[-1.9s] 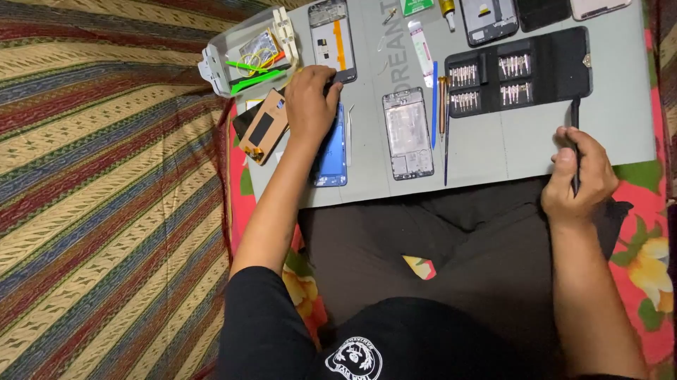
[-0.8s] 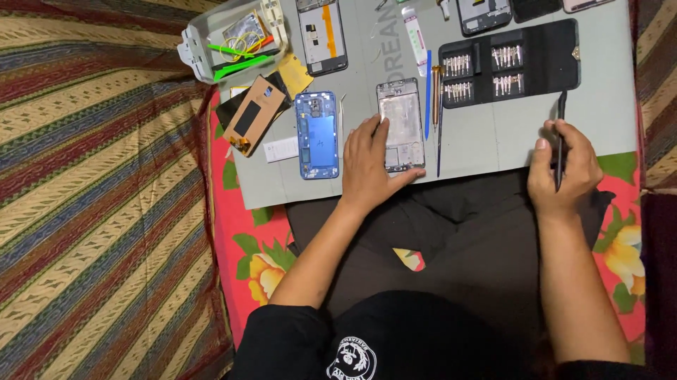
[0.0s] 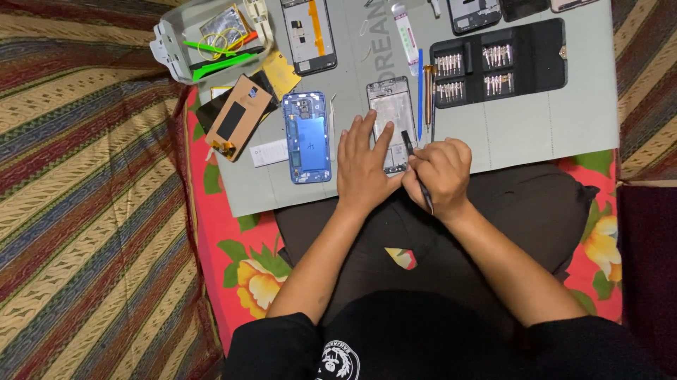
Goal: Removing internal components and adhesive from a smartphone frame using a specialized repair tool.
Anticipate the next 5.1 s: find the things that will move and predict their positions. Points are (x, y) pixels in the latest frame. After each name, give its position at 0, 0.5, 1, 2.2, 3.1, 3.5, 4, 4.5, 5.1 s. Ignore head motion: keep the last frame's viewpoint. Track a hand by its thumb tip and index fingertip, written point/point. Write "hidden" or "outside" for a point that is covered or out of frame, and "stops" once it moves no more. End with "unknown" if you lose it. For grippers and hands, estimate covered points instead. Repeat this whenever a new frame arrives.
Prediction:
black tweezers-style scraping tool: (418, 172) (420, 177) (417, 170) (448, 113) stops
right hand: (408, 159)/(410, 164) (409, 163)/(412, 168) (409, 156)/(408, 162) (430, 113)/(443, 104) (432, 115)/(441, 115) stops

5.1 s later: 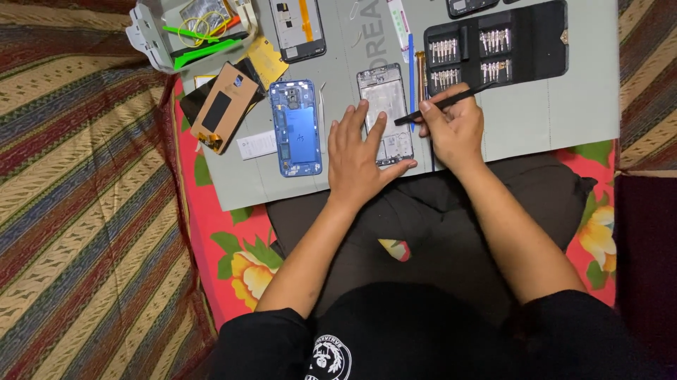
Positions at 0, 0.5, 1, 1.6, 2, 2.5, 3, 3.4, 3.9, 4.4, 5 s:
black tweezers-style scraping tool: (443, 103) (445, 104) (445, 107) (445, 107) (446, 107) (445, 109) (426, 144) (423, 158) stops
left hand: (417, 162)/(384, 115) (416, 162)/(384, 115) (417, 162)/(384, 115) (418, 162)/(385, 115) (417, 162)/(385, 115) (417, 162)/(384, 115) (413, 157)/(361, 105) (402, 154)/(372, 107) stops
right hand: (425, 103)/(433, 103) (429, 102)/(436, 103) (427, 105)/(435, 107) (425, 104)/(433, 108) (426, 105)/(433, 108) (424, 107)/(432, 110) (400, 126)/(417, 134) (397, 129)/(409, 142) stops

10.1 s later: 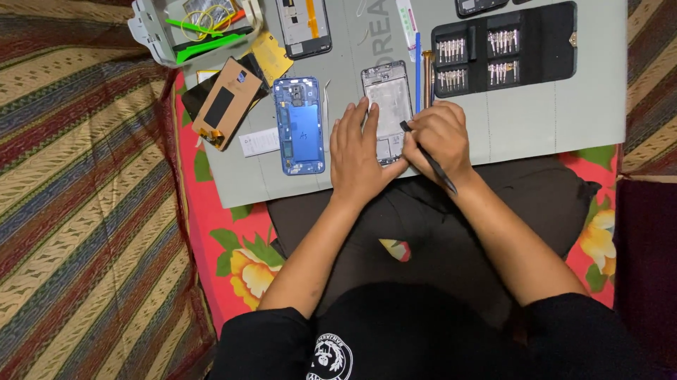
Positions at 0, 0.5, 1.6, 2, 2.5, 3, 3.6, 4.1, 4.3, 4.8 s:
black tweezers-style scraping tool: (428, 157) (434, 147) (422, 152) (424, 149) (422, 154) (422, 149) (424, 152) (425, 147) (424, 152) (425, 144)
right hand: (403, 128)/(412, 140) (408, 123)/(416, 130) (399, 124)/(406, 129) (397, 124)/(406, 127) (403, 129)/(407, 133) (403, 124)/(403, 127) (404, 125)/(404, 130) (403, 123)/(405, 125) (402, 124)/(404, 128) (401, 121)/(404, 122)

